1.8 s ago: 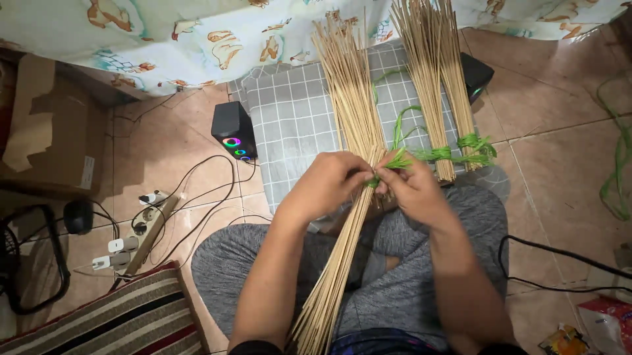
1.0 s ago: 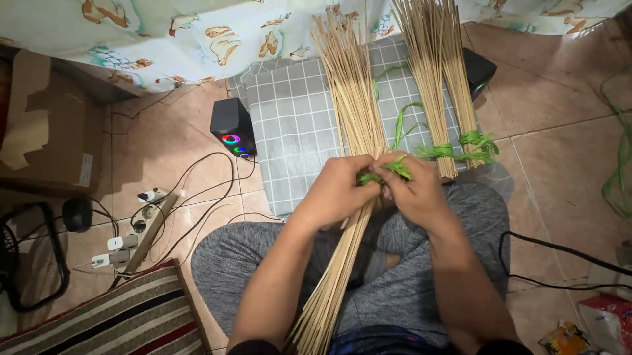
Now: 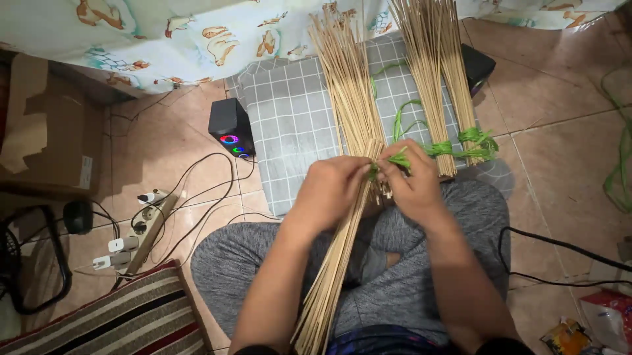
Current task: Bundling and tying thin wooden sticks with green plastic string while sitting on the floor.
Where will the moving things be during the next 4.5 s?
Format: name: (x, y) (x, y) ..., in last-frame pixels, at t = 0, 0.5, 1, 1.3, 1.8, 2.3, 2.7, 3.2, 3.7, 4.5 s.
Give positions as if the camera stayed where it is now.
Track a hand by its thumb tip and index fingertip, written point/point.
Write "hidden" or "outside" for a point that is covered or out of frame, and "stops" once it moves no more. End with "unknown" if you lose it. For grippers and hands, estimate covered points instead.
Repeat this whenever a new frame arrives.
bundle of thin wooden sticks: (341, 250) (333, 255) (330, 253) (339, 253) (341, 253) (336, 254) (330, 252) (335, 252) (332, 253) (328, 249)
green plastic string: (379, 166) (368, 174) (357, 171) (368, 178) (381, 168) (378, 170) (359, 165) (362, 174) (362, 172) (349, 171)
left hand: (361, 170)/(369, 165) (344, 171)/(347, 168) (345, 158)/(343, 166) (352, 169)/(371, 171) (371, 176)/(372, 168) (367, 165)/(370, 161) (359, 166)/(360, 161) (360, 177)/(365, 178) (359, 168)/(363, 167) (334, 152)/(338, 163)
right hand: (384, 156)/(378, 160) (380, 174)/(368, 164) (368, 175)/(360, 168) (376, 167)/(369, 166) (379, 160)/(379, 156) (378, 164)/(379, 158) (369, 167)/(367, 162) (376, 165)/(372, 165) (373, 166)/(369, 166) (375, 179)/(369, 179)

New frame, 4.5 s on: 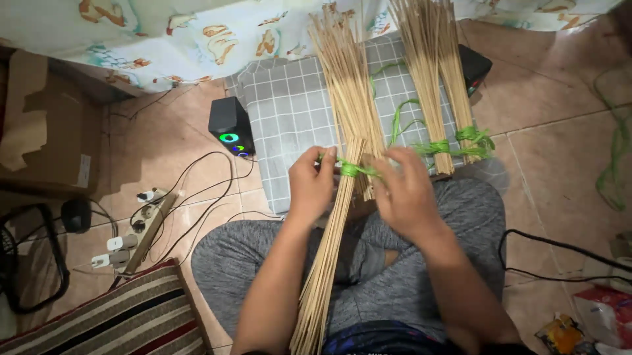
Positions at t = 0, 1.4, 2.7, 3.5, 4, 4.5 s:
bundle of thin wooden sticks: (329, 247) (438, 71) (436, 85) stops
bundle of thin wooden sticks: (351, 99) (351, 99) (340, 106) (307, 108) (240, 86) (270, 87)
green plastic string: (350, 170) hidden (454, 147) stops
single thin wooden stick: hidden hidden hidden hidden (329, 122) (346, 142)
left hand: (334, 151)/(339, 162) (344, 153)/(336, 144) (351, 167)/(353, 166) (344, 142)/(346, 146) (315, 132)/(312, 122) (324, 129)/(324, 120)
right hand: (375, 178)/(370, 178) (443, 131)/(456, 117) (362, 187)/(372, 158) (346, 209)/(351, 174) (365, 187)/(376, 168) (374, 195)/(372, 183)

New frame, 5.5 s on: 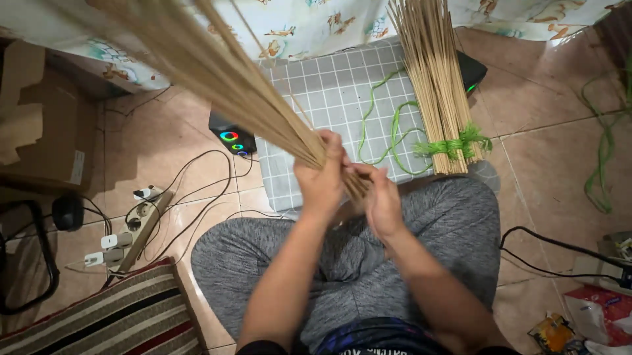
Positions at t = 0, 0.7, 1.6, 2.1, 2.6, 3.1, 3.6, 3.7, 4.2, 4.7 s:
bundle of thin wooden sticks: (252, 99) (274, 87) (218, 87) (212, 90) (237, 81) (306, 76) (274, 71) (268, 79) (266, 82) (199, 158)
green plastic string: (396, 120) (390, 122) (379, 151) (420, 145) (380, 157) (420, 181) (431, 187) (431, 189) (429, 190) (435, 192)
left hand: (334, 136)/(333, 134) (326, 125)/(334, 117) (285, 118)/(298, 125) (283, 118)/(292, 120) (305, 121)/(313, 121) (345, 128)/(345, 141) (344, 128)/(347, 130) (350, 131)/(354, 132) (348, 130)/(321, 121) (333, 215)/(328, 193)
right hand: (382, 167)/(351, 170) (353, 162)/(354, 159) (451, 158)/(445, 157) (620, 155)/(616, 149) unknown

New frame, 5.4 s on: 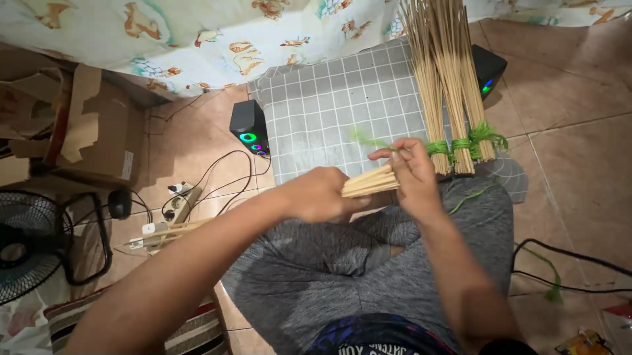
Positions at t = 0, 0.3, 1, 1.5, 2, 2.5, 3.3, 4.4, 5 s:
bundle of thin wooden sticks: (272, 210) (275, 209) (200, 162) (217, 181) (196, 172) (193, 180) (250, 199) (235, 213) (232, 230)
green plastic string: (390, 148) (352, 157) (362, 182) (396, 159) (370, 196) (353, 192) (401, 206) (381, 209) (372, 203)
left hand: (363, 202)/(338, 216) (369, 200)/(356, 184) (322, 147)/(324, 153) (337, 172)/(335, 186) (334, 196)/(330, 200) (330, 176)/(322, 180) (351, 198)/(352, 202) (338, 203)/(341, 206) (336, 205)/(335, 206)
right hand: (392, 154)/(391, 144) (380, 171)/(377, 156) (376, 201)/(372, 199) (369, 168)/(361, 166) (370, 183)/(368, 178) (365, 230)/(360, 222) (383, 191)/(378, 187) (374, 226)/(373, 231) (378, 221)/(372, 225)

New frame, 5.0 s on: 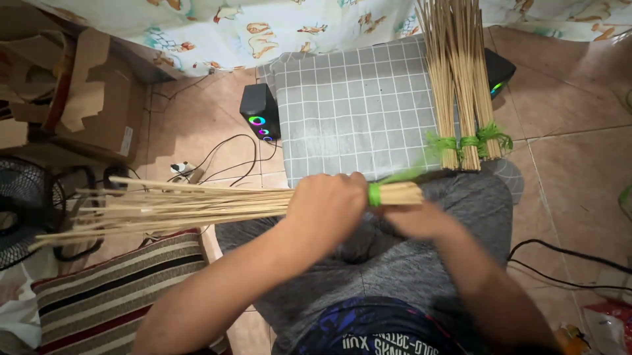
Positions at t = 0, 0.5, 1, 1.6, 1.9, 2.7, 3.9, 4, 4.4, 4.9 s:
bundle of thin wooden sticks: (242, 205) (239, 214) (327, 251) (355, 238) (353, 234) (346, 230) (357, 236) (356, 235) (354, 233) (353, 231)
green plastic string: (380, 190) (385, 199) (378, 176) (392, 156) (384, 153) (387, 154) (396, 150) (396, 150) (391, 154) (388, 153)
left hand: (348, 187)/(346, 189) (361, 206)/(353, 197) (378, 191)/(366, 156) (388, 143)/(391, 148) (376, 133)/(381, 146) (385, 148)/(392, 119) (393, 159)/(394, 151) (392, 155)/(393, 146) (383, 153)/(387, 148) (380, 152)/(387, 154)
right hand: (382, 210)/(376, 213) (400, 171)/(390, 176) (412, 163)/(400, 165) (421, 128)/(417, 123) (405, 129)/(425, 122) (377, 158)/(373, 150) (404, 139)/(404, 143) (404, 139)/(404, 142) (396, 153)/(417, 118) (396, 153)/(389, 147)

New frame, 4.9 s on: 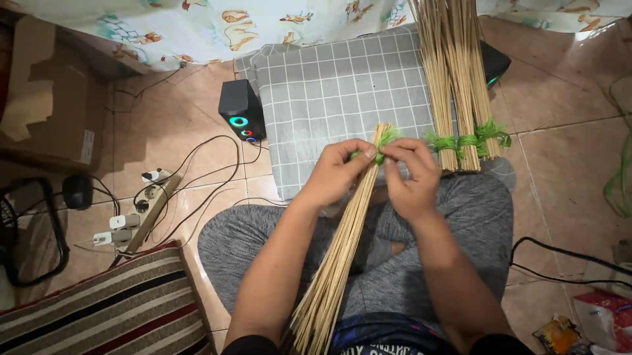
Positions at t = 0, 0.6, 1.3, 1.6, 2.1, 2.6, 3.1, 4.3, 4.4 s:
bundle of thin wooden sticks: (345, 240) (342, 240) (344, 239) (343, 241) (357, 244) (538, 84) (462, 51) (465, 72) (463, 73)
green plastic string: (379, 156) (377, 157) (373, 157) (371, 159) (404, 162) (521, 200) (474, 110) (477, 112) (482, 113)
left hand: (370, 155)/(378, 156) (370, 156)/(376, 158) (356, 138)/(353, 143) (350, 139)/(348, 145) (363, 157)/(366, 142) (333, 132)/(338, 125) (342, 134)/(341, 129) (358, 146)/(354, 139) (359, 147)/(354, 140)
right hand: (387, 155)/(380, 149) (382, 161)/(387, 176) (397, 161)/(403, 179) (396, 164)/(399, 183) (407, 170)/(395, 161) (506, 192)/(523, 187) (451, 131)/(466, 111) (441, 132)/(458, 109) (452, 127)/(468, 108)

